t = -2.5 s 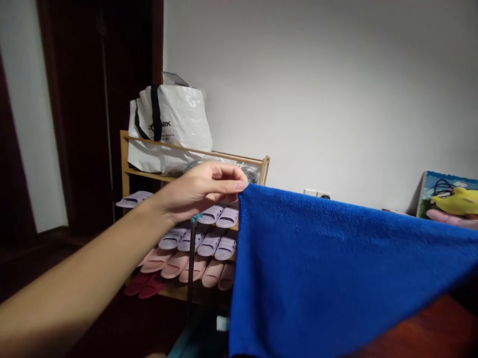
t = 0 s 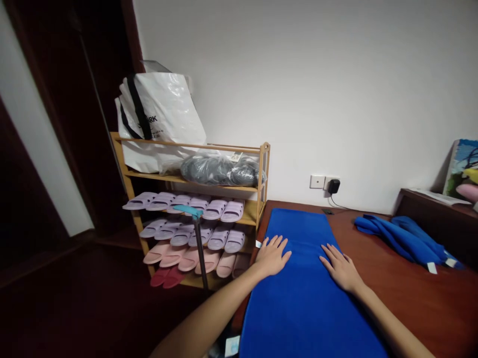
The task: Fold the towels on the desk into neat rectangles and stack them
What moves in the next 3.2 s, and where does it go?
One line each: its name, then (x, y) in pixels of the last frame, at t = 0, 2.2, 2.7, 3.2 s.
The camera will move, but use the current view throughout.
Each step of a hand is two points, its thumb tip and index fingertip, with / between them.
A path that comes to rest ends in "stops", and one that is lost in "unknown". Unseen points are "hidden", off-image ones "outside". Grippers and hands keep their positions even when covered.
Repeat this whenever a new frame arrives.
blue towel: (306, 303) (330, 248) (313, 253) (307, 266)
left hand: (290, 253)/(288, 241) (273, 171)/(273, 178) (279, 189)/(279, 192) (283, 206)/(279, 204)
right hand: (321, 259)/(322, 247) (411, 185)/(404, 185) (360, 201)/(361, 203) (333, 214)/(339, 212)

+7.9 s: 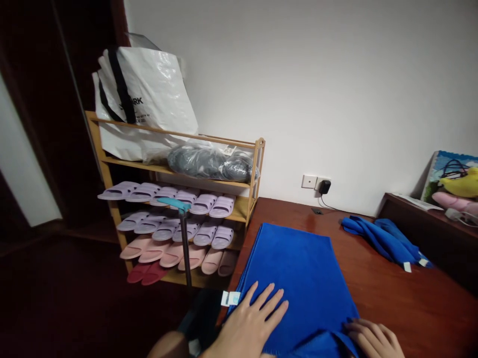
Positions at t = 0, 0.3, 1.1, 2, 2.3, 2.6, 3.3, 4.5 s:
blue towel: (297, 283) (297, 284) (295, 284) (296, 267) (294, 268) (294, 270) (284, 223) (284, 218)

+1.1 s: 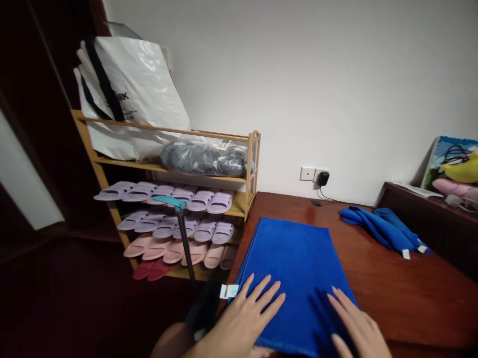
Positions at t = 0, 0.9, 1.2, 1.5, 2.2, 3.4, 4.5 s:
blue towel: (293, 276) (294, 260) (292, 261) (293, 262) (283, 217) (283, 213) (283, 213)
blue towel: (381, 230) (381, 230) (381, 230) (381, 230) (381, 230) (382, 227) (338, 259)
blue towel: hidden (362, 219) (362, 219) (362, 219) (362, 219) (362, 219) (375, 254)
left hand: (270, 354)/(289, 298) (285, 296)/(290, 267) (280, 298)/(288, 267) unknown
right hand: (336, 340)/(328, 305) (307, 294)/(305, 265) (315, 307)/(315, 273) (316, 307)/(313, 273) (294, 237)/(295, 224) (380, 241)/(380, 235) (357, 264)/(357, 252)

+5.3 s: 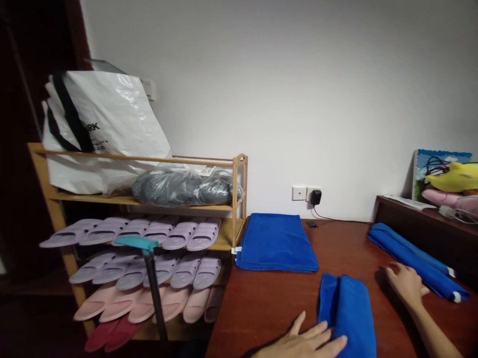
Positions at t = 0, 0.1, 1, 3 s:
blue towel: (349, 316) (347, 319) outside outside
left hand: outside/(346, 339) outside/(347, 339) outside outside/(266, 351)
right hand: (392, 263)/(392, 263) (393, 257)/(391, 255) outside (433, 333)/(419, 301)

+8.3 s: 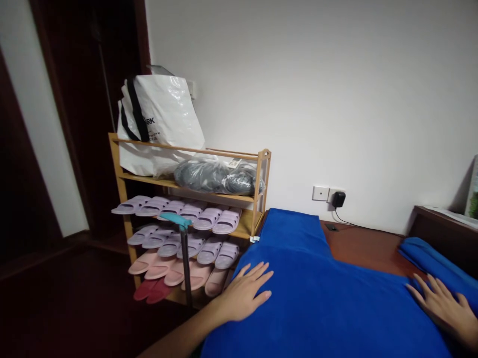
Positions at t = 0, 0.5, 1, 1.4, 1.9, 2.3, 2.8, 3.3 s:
blue towel: (340, 313) (368, 349) stops
left hand: (269, 296)/(276, 275) outside/(270, 318) unknown

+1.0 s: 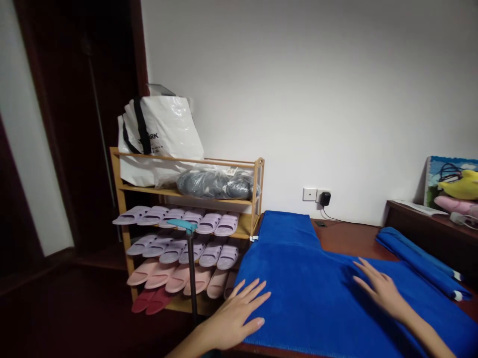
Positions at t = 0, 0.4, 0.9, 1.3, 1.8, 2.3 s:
right hand: (358, 281)/(354, 264) (302, 256)/(305, 245) (290, 256)/(289, 243) (302, 252)/(302, 242) (307, 238)/(307, 230) (309, 237)/(312, 235)

